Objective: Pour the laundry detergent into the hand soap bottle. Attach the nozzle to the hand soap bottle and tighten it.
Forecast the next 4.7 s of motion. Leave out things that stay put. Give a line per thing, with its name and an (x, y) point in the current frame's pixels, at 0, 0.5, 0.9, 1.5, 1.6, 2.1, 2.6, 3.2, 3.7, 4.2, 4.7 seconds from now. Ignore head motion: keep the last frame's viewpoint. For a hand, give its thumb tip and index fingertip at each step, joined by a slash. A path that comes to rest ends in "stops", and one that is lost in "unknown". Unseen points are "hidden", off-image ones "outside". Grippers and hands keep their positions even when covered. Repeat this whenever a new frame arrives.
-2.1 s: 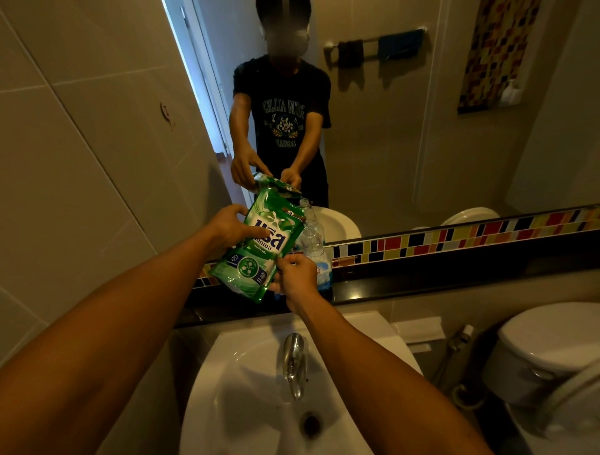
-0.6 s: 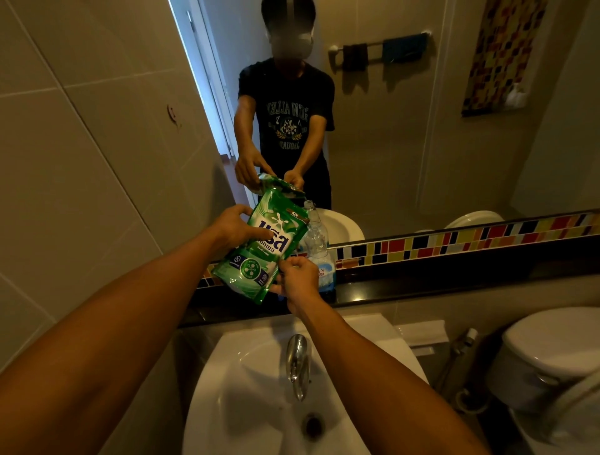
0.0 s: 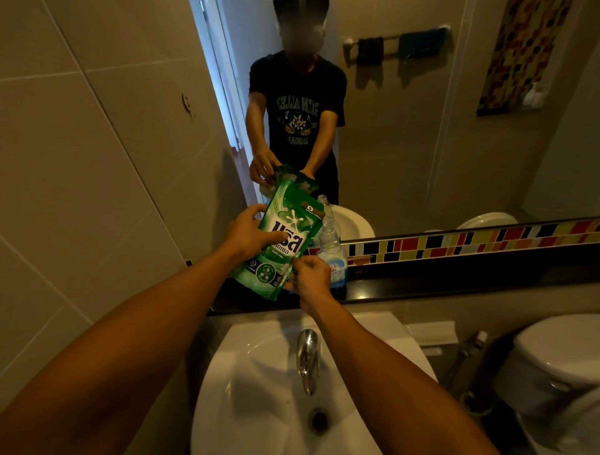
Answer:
green detergent refill pouch: (280, 240) (261, 241) (219, 254) (192, 260) stops
clear bottle with blue label: (332, 257) (332, 257) (332, 257) (332, 257) (332, 257) (332, 257) (332, 257) (332, 257) (329, 260) (332, 263) (349, 277)
white and blue spray nozzle: hidden hidden hidden (294, 281) (294, 281) (294, 281) (294, 281) (294, 281) (296, 277) (277, 267) (239, 214)
left hand: (286, 237)/(270, 211) (264, 245)/(245, 224) (227, 260)/(214, 245) (199, 275)/(183, 257) (199, 276)/(185, 258) (200, 277)/(183, 263) (267, 286)/(255, 284) (298, 276)/(293, 277) (300, 280)/(291, 281) (282, 270)/(277, 270) (243, 219)/(235, 212)
right hand: (292, 259)/(292, 260) (291, 253)/(290, 255) (258, 258)/(256, 260) (228, 270)/(225, 271) (228, 271)/(226, 272) (228, 272)/(227, 268) (289, 273)/(292, 268) (331, 249)/(340, 229) (330, 254)/(328, 242) (327, 251)/(328, 240) (338, 261)/(339, 253)

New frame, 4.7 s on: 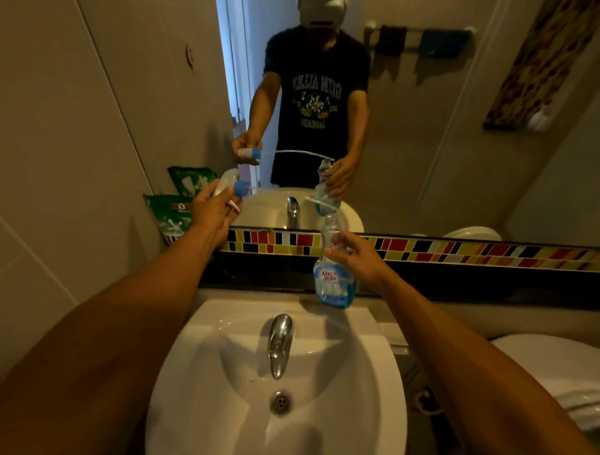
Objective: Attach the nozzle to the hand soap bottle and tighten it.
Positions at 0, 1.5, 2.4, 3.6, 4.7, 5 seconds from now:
clear bottle with blue label: (334, 268) (328, 258) (312, 259) (313, 253) (311, 248) (314, 248)
white and blue spray nozzle: (231, 186) (296, 174) (295, 179) (290, 174) (283, 172) (283, 173)
left hand: (234, 191)/(227, 183) (293, 184)/(288, 164) (307, 195)/(286, 171) (300, 197)/(294, 179) (300, 190)/(293, 175) (293, 188)/(286, 174)
right hand: (327, 251)/(328, 242) (314, 238)/(318, 232) (301, 233)/(302, 226) (298, 230)/(299, 220) (296, 227)/(296, 215) (296, 227)/(296, 214)

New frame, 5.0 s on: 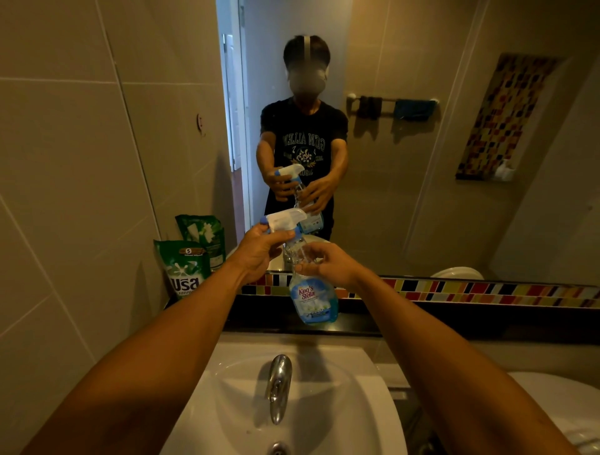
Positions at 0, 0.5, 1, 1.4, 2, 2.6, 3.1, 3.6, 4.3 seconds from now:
clear bottle with blue label: (311, 287) (311, 288) (311, 284) (309, 282) (307, 290) (313, 287) (324, 295) (330, 290) (330, 289)
white and blue spray nozzle: (284, 221) (278, 223) (274, 224) (272, 222) (272, 228) (294, 223) (326, 243) (329, 248) (330, 249)
left hand: (293, 234)/(286, 222) (286, 236)/(281, 224) (283, 235)/(275, 224) (287, 233)/(278, 223) (281, 240)/(277, 229) (278, 256)/(281, 253) (311, 295)/(308, 302) (320, 293)/(320, 297) (318, 286)/(323, 295)
right hand: (296, 268)/(295, 257) (293, 269)/(293, 259) (292, 268)/(293, 258) (289, 265)/(289, 256) (290, 270)/(290, 263) (301, 267)/(302, 260) (323, 281)/(322, 269) (329, 280)/(329, 269) (330, 282)/(332, 262)

